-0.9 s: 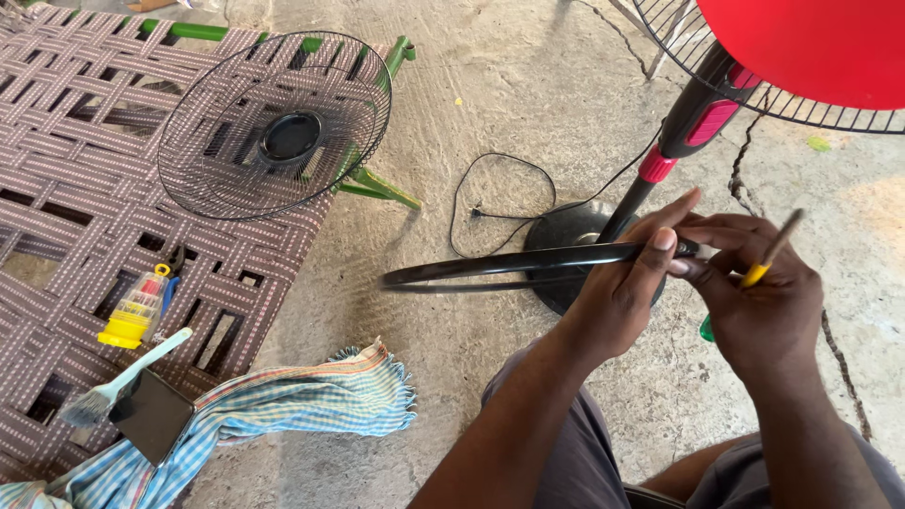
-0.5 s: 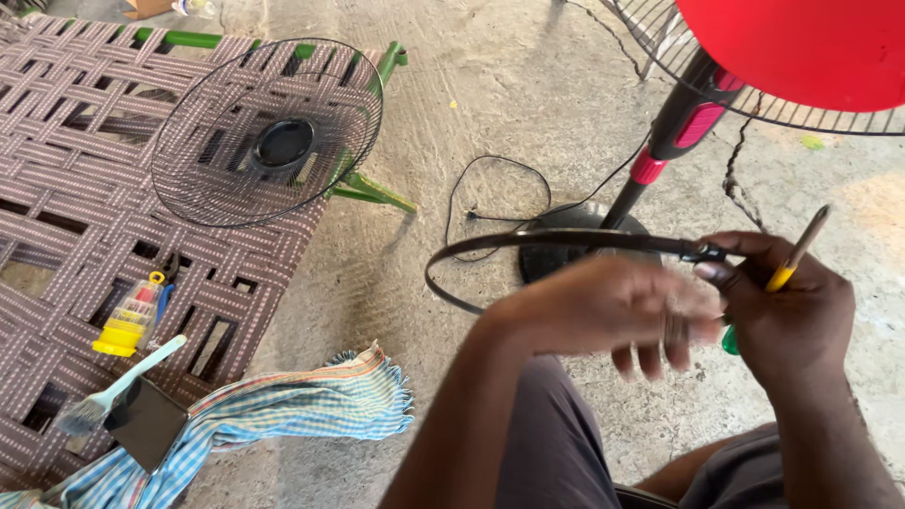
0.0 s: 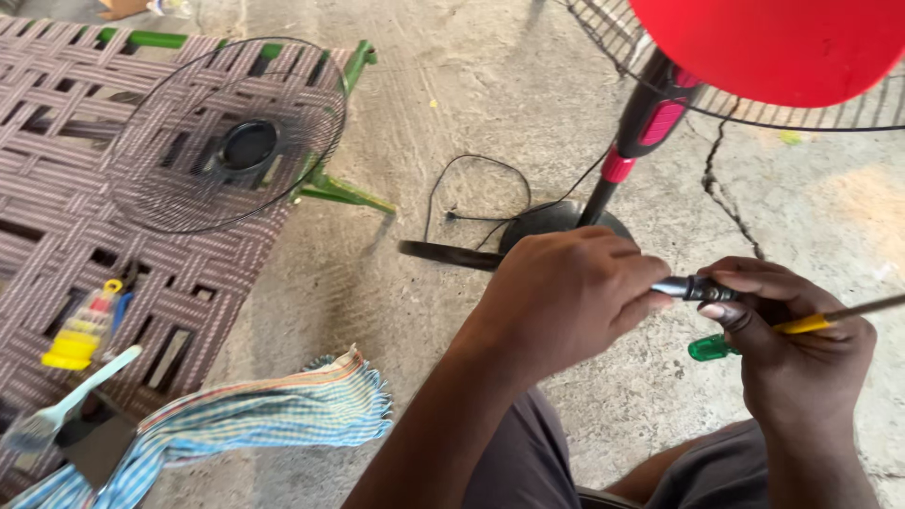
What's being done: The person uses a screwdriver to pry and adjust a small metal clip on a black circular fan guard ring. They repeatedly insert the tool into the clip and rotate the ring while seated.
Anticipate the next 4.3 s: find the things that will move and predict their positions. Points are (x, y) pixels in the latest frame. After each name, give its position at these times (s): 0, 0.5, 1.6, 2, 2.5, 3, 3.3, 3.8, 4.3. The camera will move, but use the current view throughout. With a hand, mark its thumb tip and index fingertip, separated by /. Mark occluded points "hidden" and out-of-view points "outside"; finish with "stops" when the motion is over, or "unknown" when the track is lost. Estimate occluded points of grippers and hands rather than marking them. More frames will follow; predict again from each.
black circular fan guard ring: (566, 271) (561, 266) (583, 285) (593, 282) (595, 300) (608, 310) (604, 306) (604, 310) (595, 311)
yellow screwdriver with green handle: (799, 327) (826, 348) (842, 361) (844, 357) (848, 364) (850, 370) (834, 369) stops
left hand: (661, 304)/(644, 285) (680, 316)/(660, 312) (696, 326)/(697, 305) (689, 322)/(721, 301) (703, 328)/(706, 317) (700, 336)/(716, 309) (695, 338)/(704, 315) (701, 335)/(710, 303) (682, 348)/(697, 320)
right hand: (716, 296)/(722, 277) (736, 311)/(758, 297) (731, 317)/(753, 315) (733, 320)/(756, 314) (731, 324)/(755, 311) (728, 323)/(753, 313) (723, 324)/(739, 299) (722, 323)/(740, 301) (720, 330)/(731, 320)

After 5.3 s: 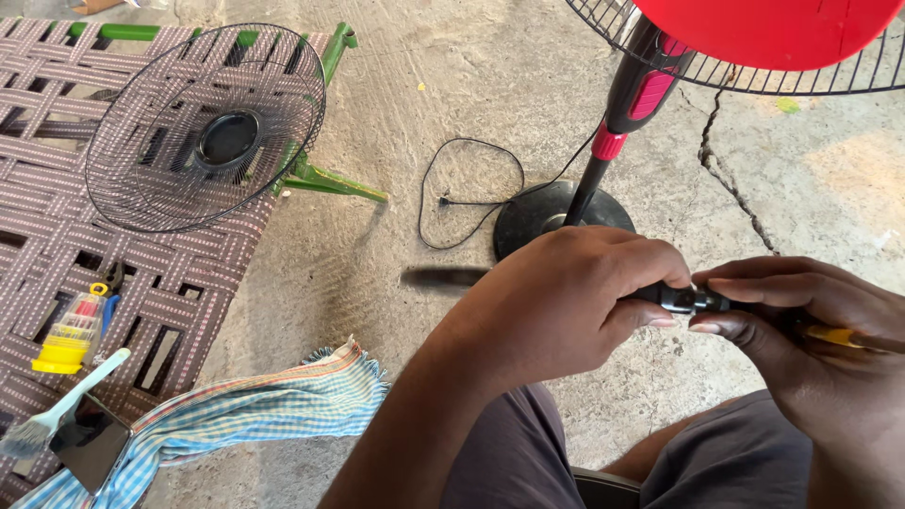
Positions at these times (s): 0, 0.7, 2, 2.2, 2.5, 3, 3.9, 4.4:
black circular fan guard ring: (594, 290) (561, 287) (357, 214) (345, 225) (327, 219) (362, 241) (355, 223) (356, 223)
yellow screwdriver with green handle: (829, 335) (817, 261) (538, 193) (533, 218) (543, 225) (484, 253) (464, 259) (459, 258)
left hand: (667, 323)/(677, 287) (571, 238)/(582, 206) (319, 94)/(319, 46) (300, 80)/(335, 63) (260, 68)/(294, 41) (215, 39)/(259, 13) (221, 38)/outside (230, 41)/outside
right hand: (708, 306)/(725, 288) (774, 275)/(762, 233) (464, 214)/(481, 200) (485, 235)/(497, 218) (547, 270)/(524, 232) (516, 325)/(499, 248) (511, 359)/(478, 248) (484, 333)/(473, 252)

